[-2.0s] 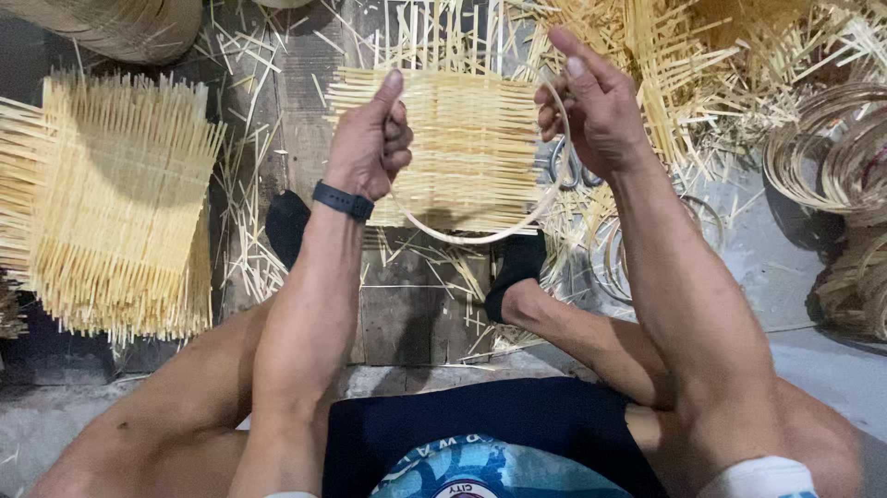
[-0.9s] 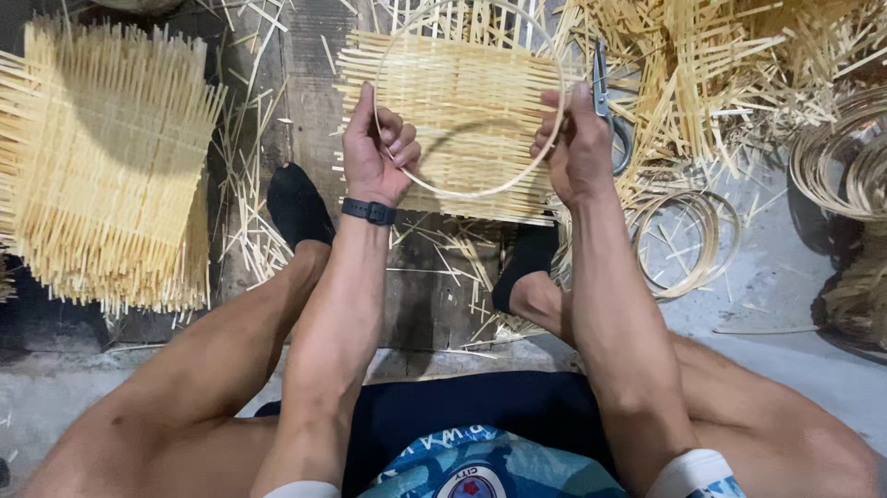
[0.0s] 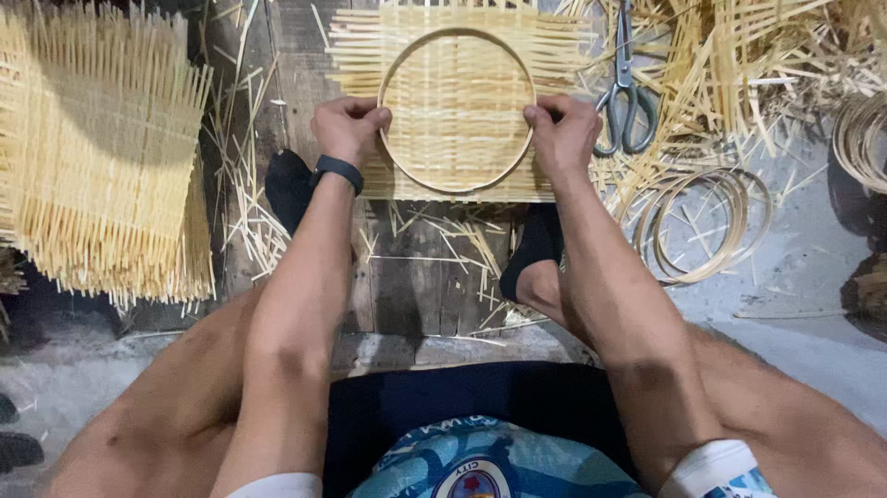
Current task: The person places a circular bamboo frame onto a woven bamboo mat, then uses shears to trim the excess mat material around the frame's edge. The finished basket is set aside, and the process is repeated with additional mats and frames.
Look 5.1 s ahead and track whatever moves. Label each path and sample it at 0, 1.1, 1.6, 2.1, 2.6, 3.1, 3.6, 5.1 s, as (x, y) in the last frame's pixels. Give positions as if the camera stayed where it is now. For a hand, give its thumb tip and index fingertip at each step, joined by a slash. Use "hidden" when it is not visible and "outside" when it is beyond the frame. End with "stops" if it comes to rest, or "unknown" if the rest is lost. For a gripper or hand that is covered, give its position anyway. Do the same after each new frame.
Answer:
bamboo hoop: (456, 109) (462, 122) (469, 111) (465, 127) (477, 122) (439, 144) (438, 133) (451, 152)
woven bamboo mat: (456, 105) (456, 105) (466, 102) (464, 119) (481, 118) (441, 151) (439, 127) (449, 141)
metal shears: (624, 83) (624, 83) (624, 83) (624, 83) (624, 83) (624, 83) (607, 152) (544, 120)
left hand: (383, 111)/(377, 100) (394, 124)/(386, 114) (452, 33)/(448, 24) (457, 38)/(455, 42) (482, 66)/(461, 50) (403, 201)/(428, 182) (478, 183)/(428, 81) (479, 167)/(427, 104)
right hand: (530, 107)/(539, 99) (535, 117)/(543, 110) (424, 196)/(425, 137) (484, 48)/(482, 43) (596, 2)/(569, 24) (616, 170)/(616, 162) (592, 193)/(594, 184) (558, 156)/(576, 145)

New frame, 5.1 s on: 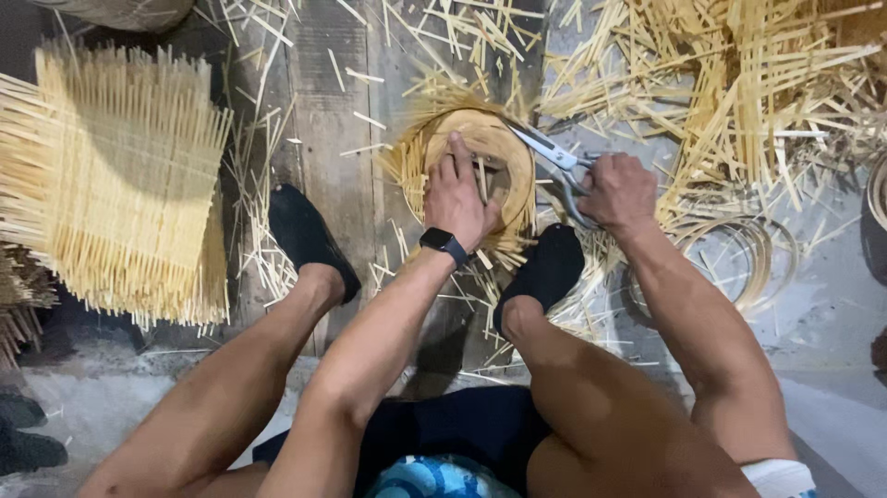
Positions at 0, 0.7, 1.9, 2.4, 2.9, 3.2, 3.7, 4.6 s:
woven bamboo mat: (464, 172) (474, 180) (474, 179) (475, 185) (467, 186) (469, 190) (468, 184) (460, 169)
metal shears: (557, 160) (555, 148) (544, 137) (537, 140) (552, 149) (560, 137) (537, 131) (724, 112)
round wooden mold: (475, 172) (483, 183) (481, 188) (477, 193) (470, 189) (471, 192) (469, 184) (463, 171)
left hand: (496, 191)/(447, 130) (472, 215)/(504, 139) (472, 232)/(486, 147) (483, 241)/(505, 164) (463, 219)/(464, 147) (457, 216)/(495, 158) (491, 222)/(455, 140) (490, 196)/(449, 128)
right hand: (580, 180)/(600, 170) (583, 159)/(602, 149) (579, 159)/(592, 139) (572, 153)/(583, 138) (592, 146)/(590, 146) (586, 152)/(592, 144) (586, 155)/(588, 142) (713, 135)/(749, 159)

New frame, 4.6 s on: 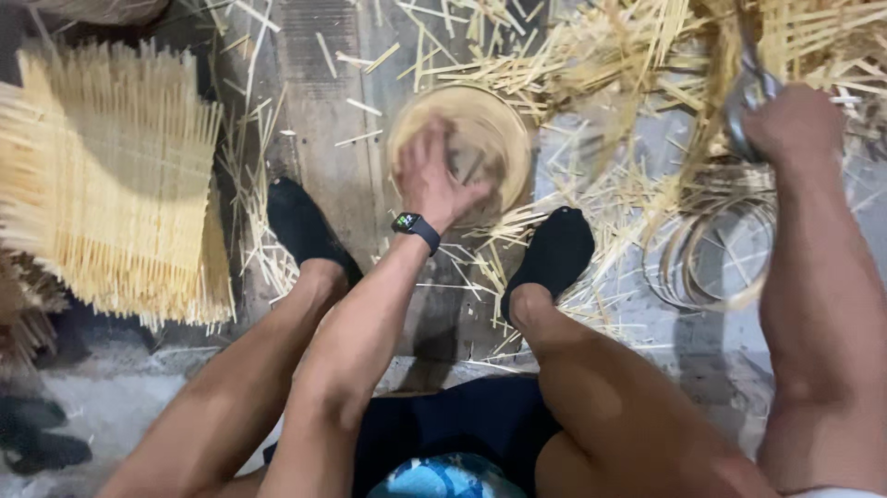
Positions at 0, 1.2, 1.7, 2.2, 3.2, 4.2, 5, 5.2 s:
bamboo hoop: (460, 155) (484, 184) (480, 185) (485, 160) (476, 154) (427, 136) outside outside
woven bamboo mat: (460, 155) (484, 184) (480, 185) (485, 160) (471, 151) (427, 136) outside outside
metal shears: (748, 76) (694, 77) stops
round wooden mold: (463, 156) (482, 188) (480, 188) (486, 155) (497, 159) (642, 145) (654, 145) (658, 147)
left hand: (493, 182)/(446, 112) (487, 122)/(479, 116) (420, 168)/(417, 168) (424, 184)/(434, 185) (430, 167)/(417, 129) (503, 161)/(474, 127) outside outside
right hand: (736, 102)/(776, 126) (539, 168)/(542, 171) (539, 195)/(539, 196) (541, 199)/(534, 200) (488, 225)/(540, 116) (614, 164)/(693, 126) (625, 168)/(720, 122) (627, 169)/(721, 124)

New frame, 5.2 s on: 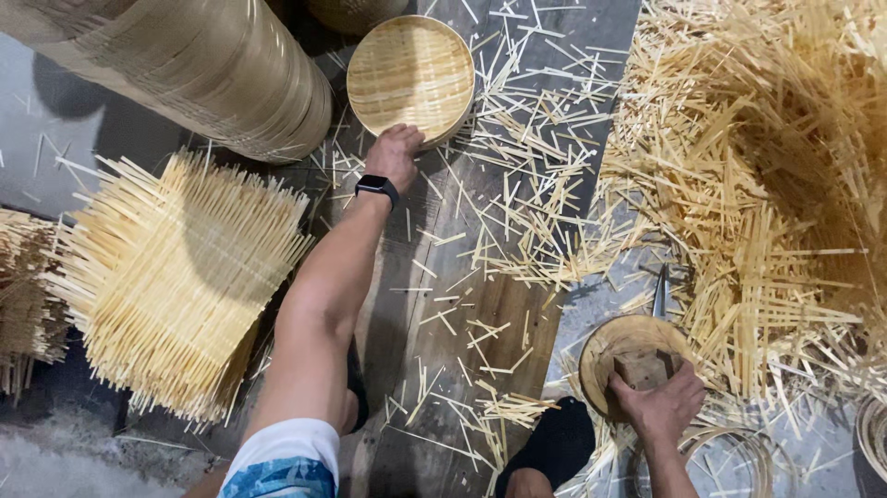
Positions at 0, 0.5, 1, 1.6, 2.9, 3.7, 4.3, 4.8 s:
bamboo hoop: (409, 80) (425, 136) stops
woven bamboo mat: (409, 80) (425, 136) stops
round wooden mold: (636, 365) (579, 327) (510, 315) (511, 313) hidden hidden hidden hidden
woven bamboo mat: (187, 274) (187, 274) (187, 274) (196, 287) (487, 310) (511, 301) (498, 296) (503, 302)
left hand: (406, 156)/(422, 132) (531, 284)/(538, 297) (349, 283)/(327, 250) (241, 293)/(241, 283) (432, 314)/(418, 297) (474, 342)/(513, 320) (475, 380)/(506, 330) (532, 372)/(543, 303)
right hand: (612, 377)/(683, 361) (639, 350)/(609, 329) (573, 357)/(560, 363) (572, 370)/(562, 375) (555, 347)/(557, 331) (567, 340)/(570, 331) (678, 434)/(707, 444) outside

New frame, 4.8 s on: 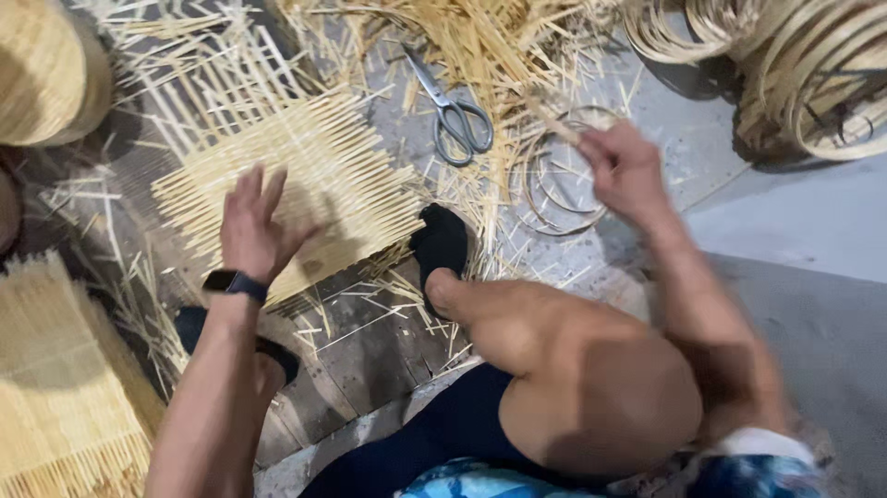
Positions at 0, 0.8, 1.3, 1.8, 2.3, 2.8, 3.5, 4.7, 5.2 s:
woven bamboo mat: (288, 191) (288, 191) (288, 191) (288, 191) (288, 191) (288, 191) (284, 197) (297, 203) (300, 205)
bamboo hoop: (557, 122) (275, 230) (283, 201) (287, 199) (291, 199) (300, 198) (291, 203) (300, 202) (303, 206)
left hand: (329, 227)/(284, 166) (118, 205)/(149, 235) (223, 227)/(215, 224) (233, 234)/(223, 232) (241, 233)/(232, 230) (250, 234)/(240, 229) (238, 156)/(239, 151) (248, 137)/(255, 154) (255, 142)/(256, 156)
right hand: (583, 142)/(584, 134) (306, 101)/(310, 147) (327, 159)/(328, 146) (340, 164)/(344, 152) (336, 163)/(341, 154) (348, 167)/(350, 162) (310, 249)/(255, 228) (271, 139)/(280, 145) (294, 130)/(320, 157)

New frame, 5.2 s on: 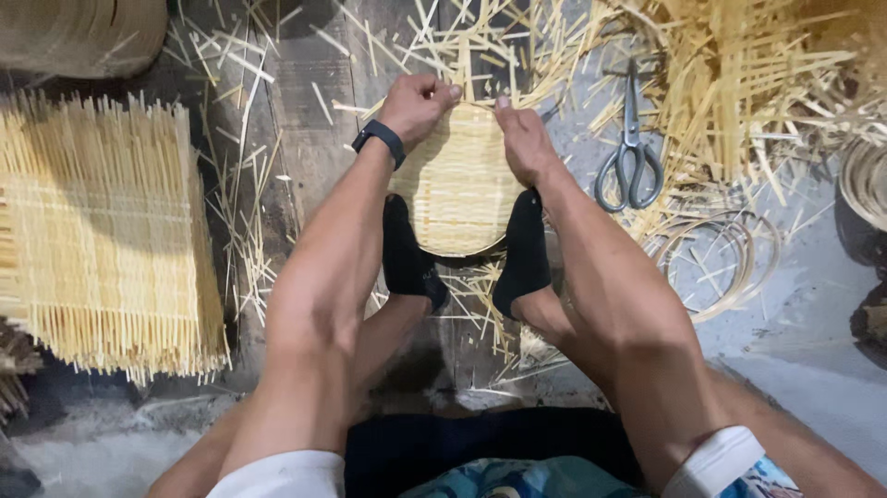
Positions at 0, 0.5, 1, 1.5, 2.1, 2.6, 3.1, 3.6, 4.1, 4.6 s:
metal shears: (629, 142) (629, 142) (629, 142) (619, 165) (604, 226) (527, 232) (533, 202) (536, 190) (532, 189) (514, 169)
round wooden mold: hidden hidden hidden (442, 207) (444, 202) (446, 205) (455, 212) (455, 216) (455, 215) (465, 230)
woven bamboo mat: (460, 177) (457, 188) (455, 190) (442, 213) (442, 204) (441, 208) (448, 213) (447, 216) (447, 213) (456, 222)
bamboo hoop: (462, 178) (457, 185) (455, 190) (442, 216) (439, 208) (441, 211) (448, 217) (447, 219) (447, 215) (457, 224)
left hand: (457, 93)/(446, 106) (419, 118)/(415, 141) (441, 128)/(425, 134) (415, 271)/(428, 258) (476, 223)/(409, 159) (473, 225)/(413, 168) (476, 238)/(441, 168) (452, 257)/(462, 181) (474, 242)/(434, 182) (449, 253)/(473, 195)
right hand: (501, 102)/(502, 136) (430, 103)/(444, 120) (592, 94)/(597, 81) (603, 211)/(621, 199) (582, 239)/(602, 238) (512, 250)/(528, 271) (535, 225)/(569, 215) (544, 205)/(569, 186) (535, 204)/(569, 185) (543, 194)/(561, 172)

